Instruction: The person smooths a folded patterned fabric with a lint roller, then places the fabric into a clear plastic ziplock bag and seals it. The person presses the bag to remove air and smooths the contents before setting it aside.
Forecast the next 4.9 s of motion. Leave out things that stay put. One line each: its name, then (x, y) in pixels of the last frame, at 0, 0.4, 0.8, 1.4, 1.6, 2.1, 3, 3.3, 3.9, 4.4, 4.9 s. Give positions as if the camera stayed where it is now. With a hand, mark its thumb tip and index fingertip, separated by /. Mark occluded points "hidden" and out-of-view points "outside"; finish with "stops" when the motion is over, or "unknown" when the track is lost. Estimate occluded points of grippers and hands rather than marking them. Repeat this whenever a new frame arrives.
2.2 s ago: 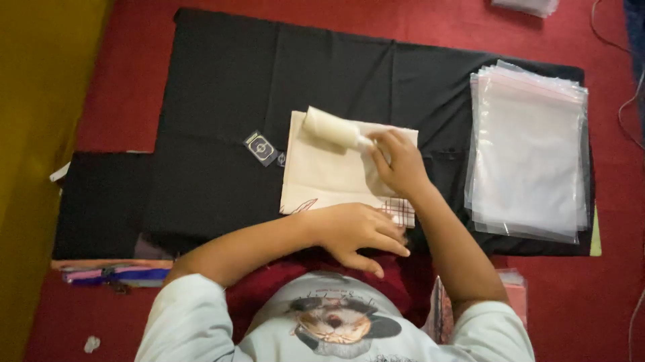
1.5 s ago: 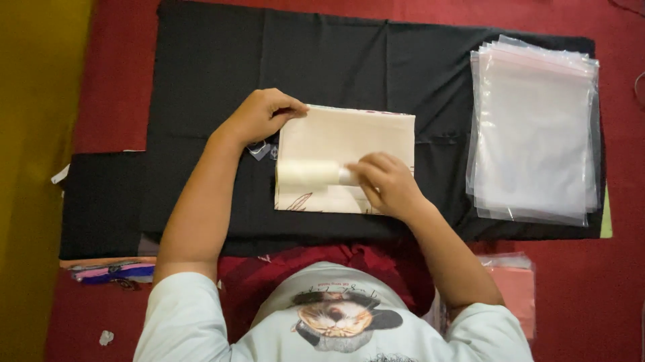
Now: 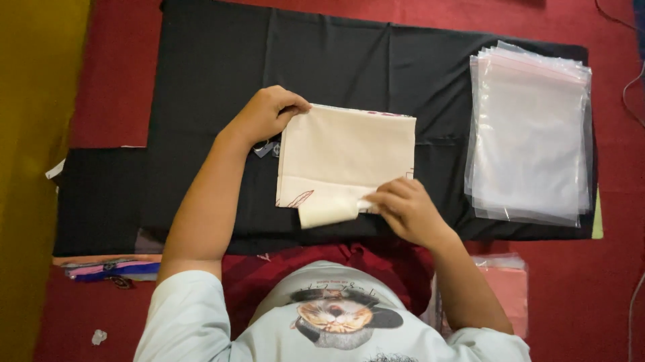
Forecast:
white lint roller: (343, 206) (361, 217) (430, 87) stops
folded patterned fabric with tag: (347, 159) (347, 159) (347, 159) (347, 159) (347, 159) (345, 160) (348, 157) (350, 152) (346, 165) (370, 130) (362, 148)
left hand: (297, 111)/(306, 109) (297, 109)/(306, 109) (301, 114)/(310, 113) (305, 113)/(303, 101) (305, 115)/(302, 103) (305, 123)/(306, 105) (302, 122)/(312, 106) (307, 107)/(311, 100) (294, 128)/(301, 120) (308, 83)/(321, 79) (301, 102)/(313, 102)
right hand: (378, 204)/(370, 197) (386, 212)/(382, 208) (444, 134)/(436, 123) (429, 134)/(427, 125) (428, 133)/(431, 124) (391, 147)/(394, 106) (401, 139)/(403, 125) (410, 138)/(415, 126) (408, 164)/(401, 154) (437, 119)/(436, 112) (342, 212)/(333, 207)

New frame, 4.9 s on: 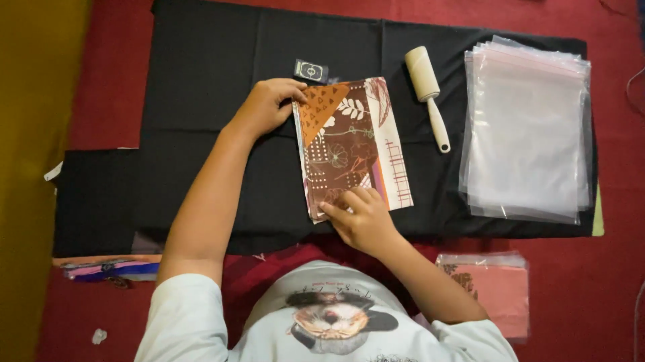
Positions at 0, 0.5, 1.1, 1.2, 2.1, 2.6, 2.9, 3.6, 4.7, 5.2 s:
white lint roller: (426, 87) (426, 87) (426, 87) (426, 87) (381, 102) (379, 84) (383, 131) (368, 148) (357, 118) (342, 119)
folded patterned fabric with tag: (351, 149) (334, 154) stops
left hand: (290, 103)/(302, 103) (285, 100)/(296, 102) (291, 104)/(292, 101) (295, 111)/(293, 101) (320, 209)/(313, 162) (318, 208)/(314, 161) (318, 208)/(313, 162) (345, 223)/(357, 202) (362, 240)/(392, 209) (361, 239)/(393, 210)
right hand: (332, 213)/(323, 208) (299, 217)/(291, 209) (312, 201)/(305, 177) (315, 194)/(315, 154) (406, 145)/(402, 123) (406, 119)/(397, 98) (409, 161)/(400, 143) (400, 157)/(389, 148) (386, 133)/(374, 119) (380, 133)/(363, 123)

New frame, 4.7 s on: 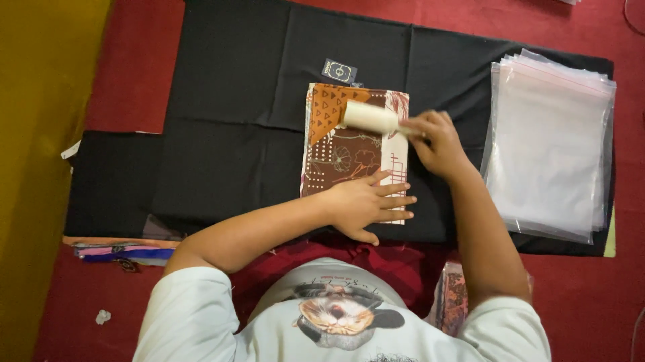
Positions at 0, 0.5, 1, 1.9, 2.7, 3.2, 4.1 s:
white lint roller: (384, 121) (370, 121) (358, 79) (351, 105) (352, 147) (343, 211) (354, 205)
left hand: (377, 244)/(411, 215) (377, 243)/(411, 216) (375, 242)/(411, 220) (390, 252)/(413, 228) (321, 112)/(326, 81) (314, 97)/(322, 100) (313, 97)/(321, 98)
right hand: (410, 138)/(400, 124) (405, 138)/(390, 127) (388, 102)/(373, 85) (382, 122)/(366, 108) (388, 158)/(370, 149) (378, 208)/(360, 208) (394, 207)/(370, 204)

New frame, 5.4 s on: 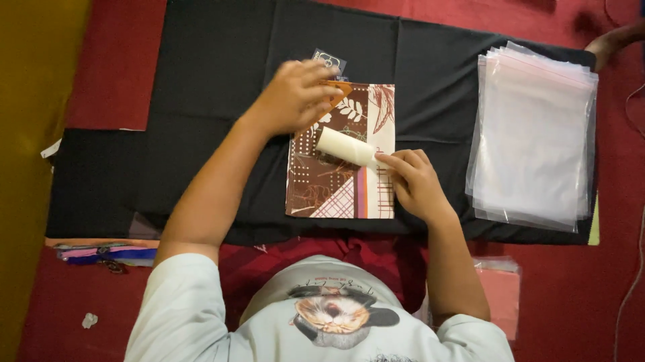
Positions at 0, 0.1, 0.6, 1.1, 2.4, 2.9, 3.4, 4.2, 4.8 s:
white lint roller: (361, 153) (358, 157) (370, 171) (373, 191) (405, 158) (398, 191) (398, 142) (378, 115) (351, 91)
left hand: (329, 106)/(340, 92) (333, 119)/(345, 107) (330, 120)/(345, 107) (330, 120)/(344, 107) (329, 122)/(341, 108) (328, 122)/(340, 109) (344, 123)/(350, 116) (356, 238)/(390, 215) (355, 236)/(390, 216)
right hand: (393, 171)/(378, 156) (389, 173)/(374, 160) (403, 188)/(390, 175) (406, 196)/(388, 190) (429, 183)/(420, 166) (425, 201)/(414, 192) (421, 164)/(414, 150) (404, 136)/(396, 125) (378, 116)/(365, 102)

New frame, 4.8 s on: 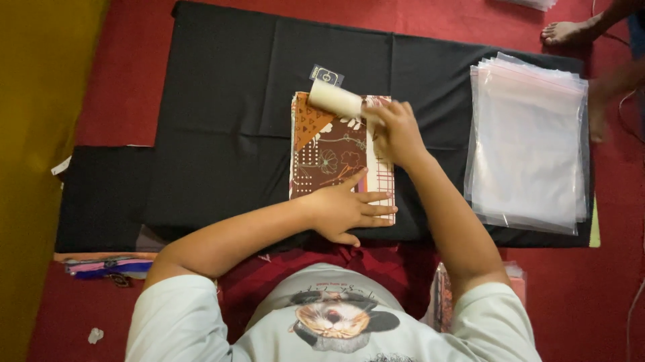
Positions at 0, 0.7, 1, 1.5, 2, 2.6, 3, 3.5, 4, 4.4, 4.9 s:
white lint roller: (349, 105) (429, 90) (428, 91) (428, 91) (428, 91) (426, 91) (442, 129) (439, 155) stops
left hand: (357, 245)/(391, 224) (364, 247)/(391, 226) (328, 239)/(332, 216) (310, 222)/(310, 212) (298, 218)/(300, 216) (316, 182)/(315, 161) (312, 172)/(314, 139) (310, 173)/(312, 138) (311, 173)/(312, 139) (352, 163)/(360, 132) (465, 138)/(492, 132)
right hand: (376, 128)/(363, 115) (430, 125)/(429, 111) (418, 147)/(420, 131) (380, 225)/(376, 220) (385, 211)/(391, 188) (425, 133)/(435, 121) (431, 179)/(435, 159) (425, 193)/(436, 179) (487, 174)/(497, 170) (489, 174)/(494, 169) (487, 176)/(489, 169)

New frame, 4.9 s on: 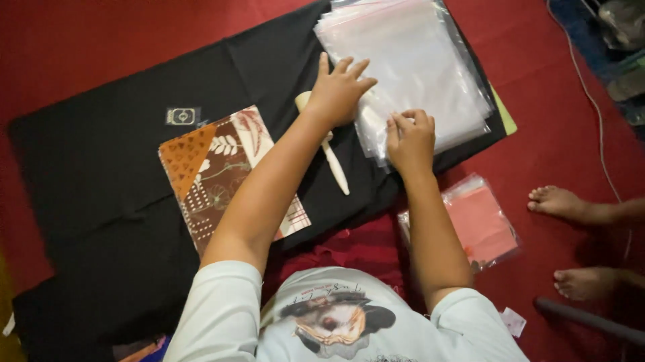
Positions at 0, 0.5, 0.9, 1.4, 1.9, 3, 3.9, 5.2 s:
clear plastic ziplock bag: (408, 72) (408, 91) (315, 98) (208, 153) (177, 145) (188, 144) (190, 144) (155, 137)
left hand: (355, 98)/(374, 81) (334, 83)/(339, 89) (267, 107)/(267, 114) (258, 213)/(259, 208) (261, 182)/(264, 177) (242, 188)/(240, 179) (245, 193)/(243, 188) (233, 173)/(235, 174)
right hand: (391, 121)/(390, 114) (428, 150)/(430, 148) (391, 106)/(388, 103) (270, 104)/(262, 75) (265, 161)/(255, 160) (253, 193)/(254, 190) (255, 188)/(251, 191) (238, 165)/(234, 167)

